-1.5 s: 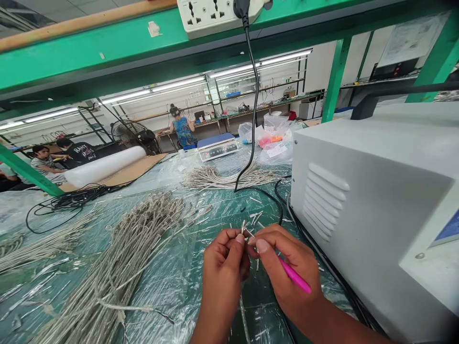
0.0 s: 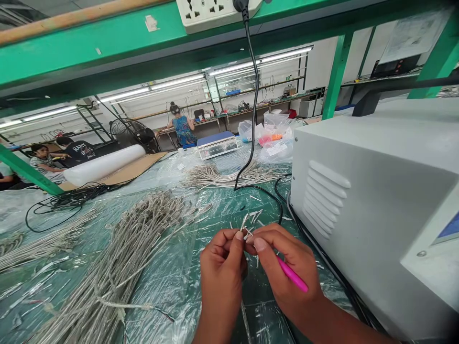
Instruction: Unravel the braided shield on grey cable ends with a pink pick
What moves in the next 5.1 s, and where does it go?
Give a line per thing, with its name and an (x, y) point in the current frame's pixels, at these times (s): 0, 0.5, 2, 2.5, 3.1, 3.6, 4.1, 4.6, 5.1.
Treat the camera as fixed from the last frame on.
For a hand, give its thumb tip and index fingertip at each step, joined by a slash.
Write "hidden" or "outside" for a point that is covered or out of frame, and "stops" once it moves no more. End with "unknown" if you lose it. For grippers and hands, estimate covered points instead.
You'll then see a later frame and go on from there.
pink pick tool: (283, 266) (285, 268) (284, 267) (282, 266) (284, 271) (281, 269) (280, 267) (279, 257) (282, 268)
grey braided cable: (242, 289) (243, 288) (243, 289) (243, 288) (240, 289) (242, 290) (245, 289) (254, 292) (237, 288)
left hand: (244, 230)/(245, 241) (246, 231)/(245, 240) (244, 230)/(245, 240) (244, 231)/(245, 241) (240, 228)/(240, 238) (242, 233)/(243, 239) (243, 234)/(244, 239) (254, 236)/(255, 241) (230, 231)/(227, 237)
right hand: (258, 245)/(250, 252) (259, 245)/(252, 253) (259, 244)/(251, 253) (257, 242)/(248, 250) (259, 247)/(249, 250) (256, 248)/(246, 253) (255, 246)/(247, 251) (261, 234)/(251, 243) (255, 248)/(247, 249)

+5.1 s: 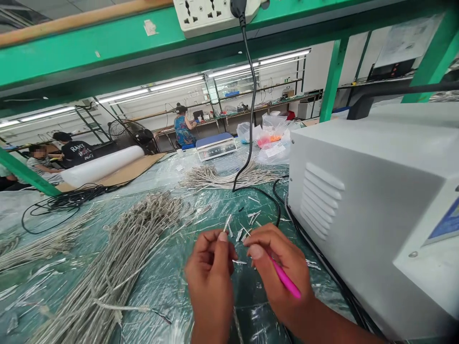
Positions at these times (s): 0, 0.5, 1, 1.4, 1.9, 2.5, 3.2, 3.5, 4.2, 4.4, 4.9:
left hand: (226, 233)/(224, 239) (234, 236)/(235, 245) (238, 241)/(240, 246) (237, 236)/(238, 244) (237, 235)/(238, 241) (238, 236)/(239, 242) (237, 236)/(239, 243) (237, 236)/(240, 244) (237, 236)/(241, 247) stops
right hand: (251, 250)/(243, 251) (252, 260)/(242, 259) (249, 258)/(240, 253) (256, 254)/(247, 257) (249, 256)/(239, 257) (250, 254)/(240, 257) (256, 250)/(247, 263) (254, 251)/(245, 263) (255, 250)/(248, 265) (255, 249)/(247, 265) (256, 244)/(249, 260)

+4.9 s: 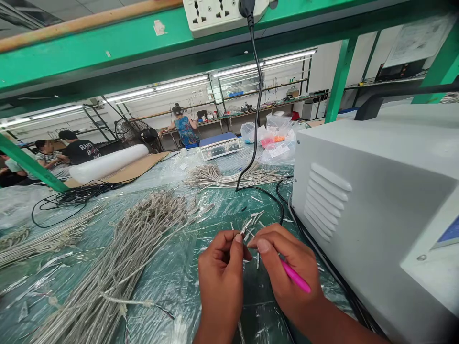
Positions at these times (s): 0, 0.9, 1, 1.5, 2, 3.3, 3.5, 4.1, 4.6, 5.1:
pink pick tool: (285, 267) (284, 271) (284, 272) (283, 270) (287, 268) (283, 275) (282, 274) (292, 243) (282, 276) (281, 271)
right hand: (261, 242)/(254, 257) (258, 251)/(249, 263) (257, 251)/(249, 264) (258, 249)/(247, 258) (263, 243)/(253, 256) (257, 255)/(246, 268) (257, 252)/(244, 264) (271, 226)/(260, 233) (256, 255)/(241, 261) (257, 250)/(241, 256)

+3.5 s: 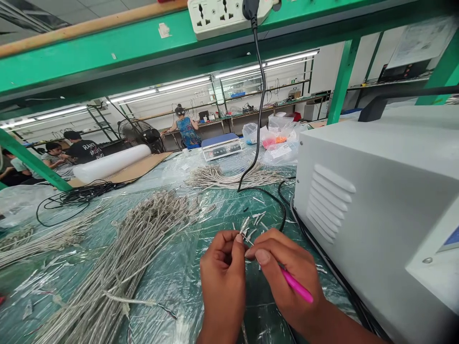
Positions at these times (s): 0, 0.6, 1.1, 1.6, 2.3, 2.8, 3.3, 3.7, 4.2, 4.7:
pink pick tool: (285, 275) (295, 244) (285, 276) (285, 272) (300, 264) (289, 270) (287, 268) (286, 265) (288, 271) (289, 267)
left hand: (244, 234)/(246, 244) (243, 233)/(244, 244) (241, 234)/(243, 244) (243, 233)/(244, 243) (253, 238)/(256, 240) (248, 234)/(247, 227) stops
right hand: (260, 253)/(247, 265) (274, 227)/(263, 234) (259, 256)/(244, 261) (260, 250)/(244, 256) (277, 234)/(262, 238) (265, 249)/(251, 257) (261, 247)/(250, 262) (263, 242)/(252, 257) (264, 252)/(253, 269) (265, 244)/(260, 269)

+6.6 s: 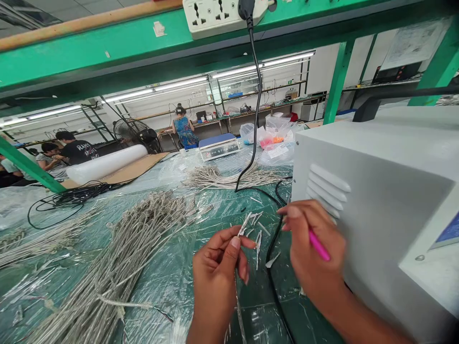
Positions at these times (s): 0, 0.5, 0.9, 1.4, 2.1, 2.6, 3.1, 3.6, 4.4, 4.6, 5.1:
pink pick tool: (310, 236) (290, 275) (288, 272) (290, 274) (289, 272) (290, 272) (289, 272) (290, 266) (304, 275) (294, 272) (292, 269)
grey braided cable: (236, 289) (239, 285) (239, 284) (239, 285) (239, 285) (239, 285) (240, 284) (241, 287) (242, 288) (245, 283) (243, 284)
left hand: (245, 236)/(245, 231) (245, 236)/(244, 230) (247, 236)/(246, 230) (246, 235)/(243, 227) (245, 236)/(244, 228) (246, 236)/(243, 228) (246, 236)/(245, 228) (252, 238)/(246, 228) (249, 240)/(255, 237) (245, 237)/(251, 231) (247, 236)/(251, 229)
right hand: (284, 219)/(271, 227) (265, 253)/(253, 274) (263, 252)/(249, 273) (266, 251)/(251, 268) (266, 251)/(249, 269) (265, 251)/(247, 267) (265, 250)/(251, 270) (265, 244)/(253, 262) (275, 250)/(266, 261) (270, 250)/(259, 262) (267, 246)/(252, 258)

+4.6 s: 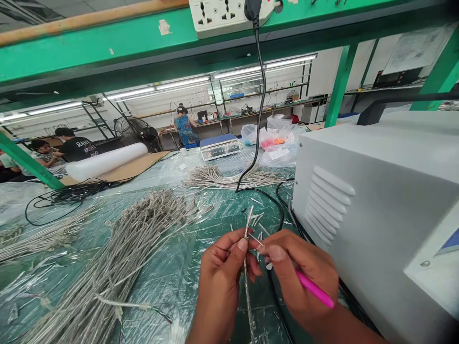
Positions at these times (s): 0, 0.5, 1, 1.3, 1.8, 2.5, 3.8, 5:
pink pick tool: (298, 274) (296, 272) (295, 268) (298, 270) (295, 270) (297, 260) (300, 277) (300, 269)
grey braided cable: (247, 285) (245, 286) (244, 286) (243, 286) (242, 286) (241, 289) (234, 289) (235, 289)
right hand: (273, 251)/(262, 264) (270, 248)/(255, 260) (267, 244)/(256, 254) (270, 244)/(261, 259) (269, 245)/(264, 264) (270, 237)/(263, 255) (271, 253)/(262, 263) (273, 244)/(264, 255)

